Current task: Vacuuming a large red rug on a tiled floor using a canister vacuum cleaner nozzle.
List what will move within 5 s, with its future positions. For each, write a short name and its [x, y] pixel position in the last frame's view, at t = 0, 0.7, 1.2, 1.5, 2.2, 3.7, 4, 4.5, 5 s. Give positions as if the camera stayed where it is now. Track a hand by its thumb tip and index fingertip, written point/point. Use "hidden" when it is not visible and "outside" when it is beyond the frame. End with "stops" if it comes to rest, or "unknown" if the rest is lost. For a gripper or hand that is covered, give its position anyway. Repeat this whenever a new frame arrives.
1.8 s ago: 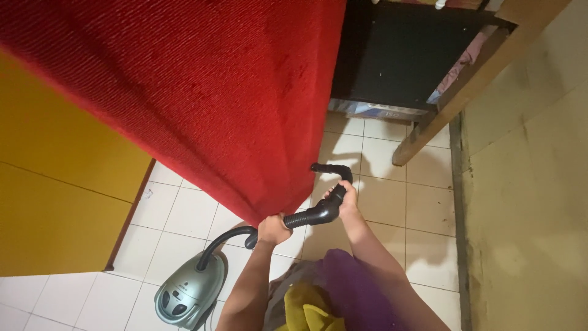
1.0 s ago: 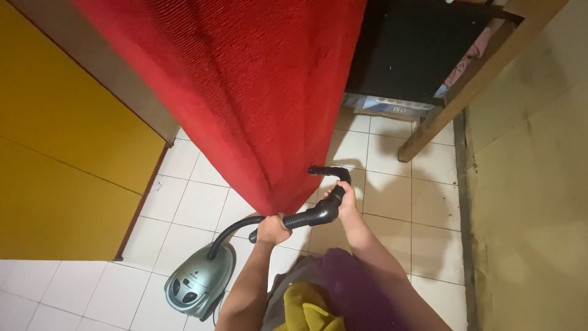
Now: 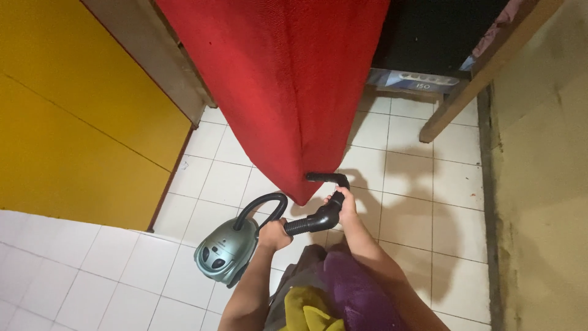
black vacuum hose with nozzle: [331, 211] [337, 214] [374, 165] [398, 130] [398, 117] [350, 167] [337, 184] [320, 198] [330, 189]
left hand: [288, 236]/[286, 230] [298, 240]/[294, 234] [341, 188]/[336, 182] [384, 160]/[375, 152] [414, 124]/[394, 136] [354, 170]/[345, 185] [339, 189]/[329, 204] [317, 201]/[315, 225] [329, 193]/[324, 215]
right hand: [335, 186]/[333, 194] [340, 191]/[338, 198] [379, 139]/[378, 147] [397, 109]/[398, 116] [388, 107]/[386, 108] [345, 154]/[343, 157] [333, 172]/[330, 175] [313, 183]/[312, 187] [323, 175]/[323, 178]

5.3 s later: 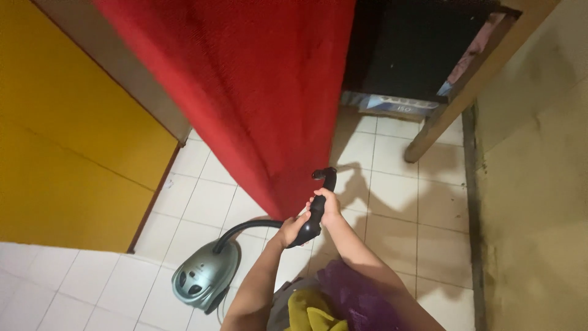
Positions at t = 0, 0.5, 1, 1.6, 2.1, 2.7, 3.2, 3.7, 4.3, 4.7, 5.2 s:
black vacuum hose with nozzle: [317, 207] [357, 171] [357, 162] [355, 158] [353, 154] [352, 156] [344, 174] [317, 199] [292, 222] [290, 227] [307, 219]
left hand: [318, 211]/[313, 228] [356, 177]/[349, 195] [358, 167]/[352, 183] [361, 162]/[354, 179] [361, 154]/[353, 174] [359, 154]/[352, 175] [346, 176]/[342, 197] [312, 206]/[308, 221] [285, 228]/[285, 244] [283, 234]/[281, 249] [305, 227]/[302, 235]
right hand: [312, 192]/[313, 196] [351, 158]/[349, 162] [351, 150]/[349, 153] [349, 147]/[346, 152] [344, 146]/[343, 150] [344, 146]/[343, 150] [338, 162]/[336, 166] [311, 185]/[311, 189] [288, 207]/[289, 209] [285, 213]/[288, 215] [303, 203]/[304, 206]

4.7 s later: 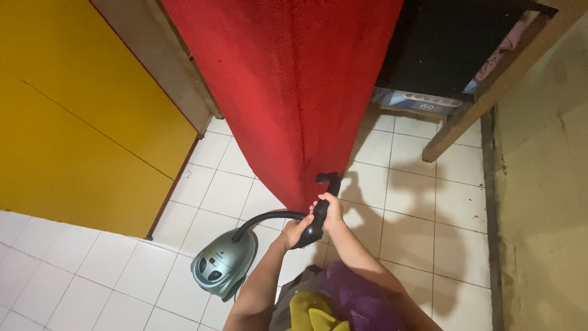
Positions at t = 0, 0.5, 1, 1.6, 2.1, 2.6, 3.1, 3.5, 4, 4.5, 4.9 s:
black vacuum hose with nozzle: [321, 211] [339, 203] [376, 170] [396, 147] [396, 149] [398, 154] [392, 163] [372, 177] [352, 199] [342, 212] [342, 225]
left hand: [316, 216]/[311, 231] [342, 207]/[334, 218] [377, 174]/[365, 193] [399, 152]/[384, 165] [399, 156]/[379, 168] [398, 162]/[380, 176] [392, 170]/[373, 182] [368, 185]/[352, 197] [345, 206]/[332, 218] [336, 220]/[325, 235] [337, 236]/[329, 249]
right hand: [316, 196]/[318, 199] [334, 188]/[333, 191] [371, 157]/[371, 162] [390, 137]/[387, 137] [392, 139]/[388, 138] [394, 145]/[390, 144] [390, 153]/[386, 152] [372, 167]/[370, 165] [351, 187]/[350, 187] [339, 201]/[338, 201] [338, 213]/[337, 212]

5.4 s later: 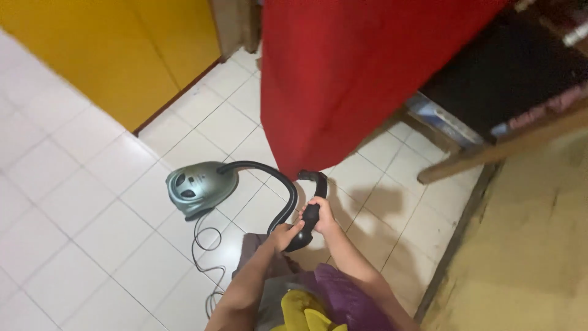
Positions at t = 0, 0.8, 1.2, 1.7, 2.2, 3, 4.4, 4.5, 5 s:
black vacuum hose with nozzle: [311, 213] [257, 158] [230, 112] [250, 48] [255, 44] [255, 38] outside outside outside
left hand: [305, 221]/[298, 234] [247, 165]/[251, 186] [224, 127]/[240, 145] [246, 110]/[244, 113] [246, 96]/[239, 97] [265, 91]/[262, 82] [259, 48]/[248, 43] [258, 38]/[244, 33] [252, 57]/[244, 57]
right hand: [306, 201]/[305, 204] [249, 147]/[252, 150] [215, 122]/[227, 123] [234, 59]/[249, 51] [240, 56]/[252, 47] [236, 48]/[251, 39] outside outside [223, 1]/outside

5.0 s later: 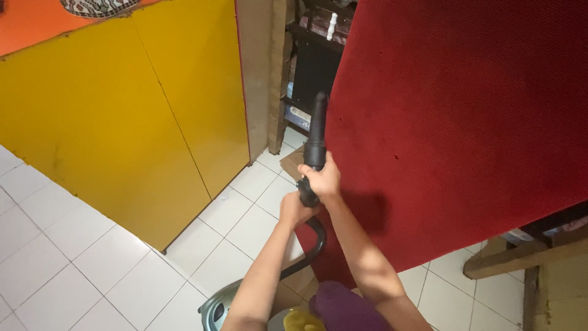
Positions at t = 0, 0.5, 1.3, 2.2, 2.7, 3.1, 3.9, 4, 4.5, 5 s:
black vacuum hose with nozzle: [314, 156] [315, 159] [316, 149] [326, 142] [325, 156] [337, 112] [320, 130] [321, 132] [323, 144] [329, 117]
left hand: [322, 209]/[309, 205] [320, 213]/[316, 204] [313, 203]/[310, 199] [322, 199]/[319, 195] [328, 214]/[324, 205] [334, 178]/[328, 170] [334, 193]/[334, 186] [332, 194]/[333, 189] [329, 203]/[330, 202] [335, 178]/[335, 176]
right hand: [299, 169]/[314, 161] [299, 171]/[315, 163] [294, 159]/[310, 153] [303, 152]/[318, 147] [309, 167]/[324, 160] [311, 124]/[329, 117] [306, 141]/[323, 136] [307, 141]/[323, 137] [310, 150]/[323, 150] [314, 125]/[331, 121]

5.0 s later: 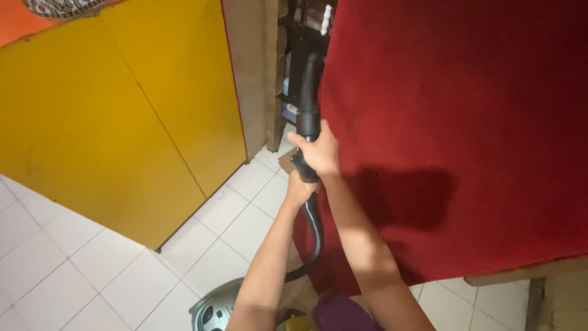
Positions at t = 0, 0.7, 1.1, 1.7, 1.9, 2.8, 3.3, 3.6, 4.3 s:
black vacuum hose with nozzle: [308, 126] [308, 129] [304, 147] [294, 184] [289, 193] [302, 199] [309, 217] [319, 237] [369, 281]
left hand: [317, 189]/[318, 187] [321, 194]/[317, 192] [310, 211]/[310, 207] [284, 241]/[283, 242] [279, 255]/[278, 250] [295, 256]/[292, 251] [304, 275]/[300, 271] [314, 298]/[313, 291] outside
right hand: [287, 137]/[308, 132] [285, 143]/[306, 137] [284, 160]/[302, 154] [277, 191]/[286, 191] [273, 201]/[283, 199] [279, 212]/[293, 208] [287, 234]/[302, 227] [302, 254]/[313, 247] [355, 311]/[363, 300]

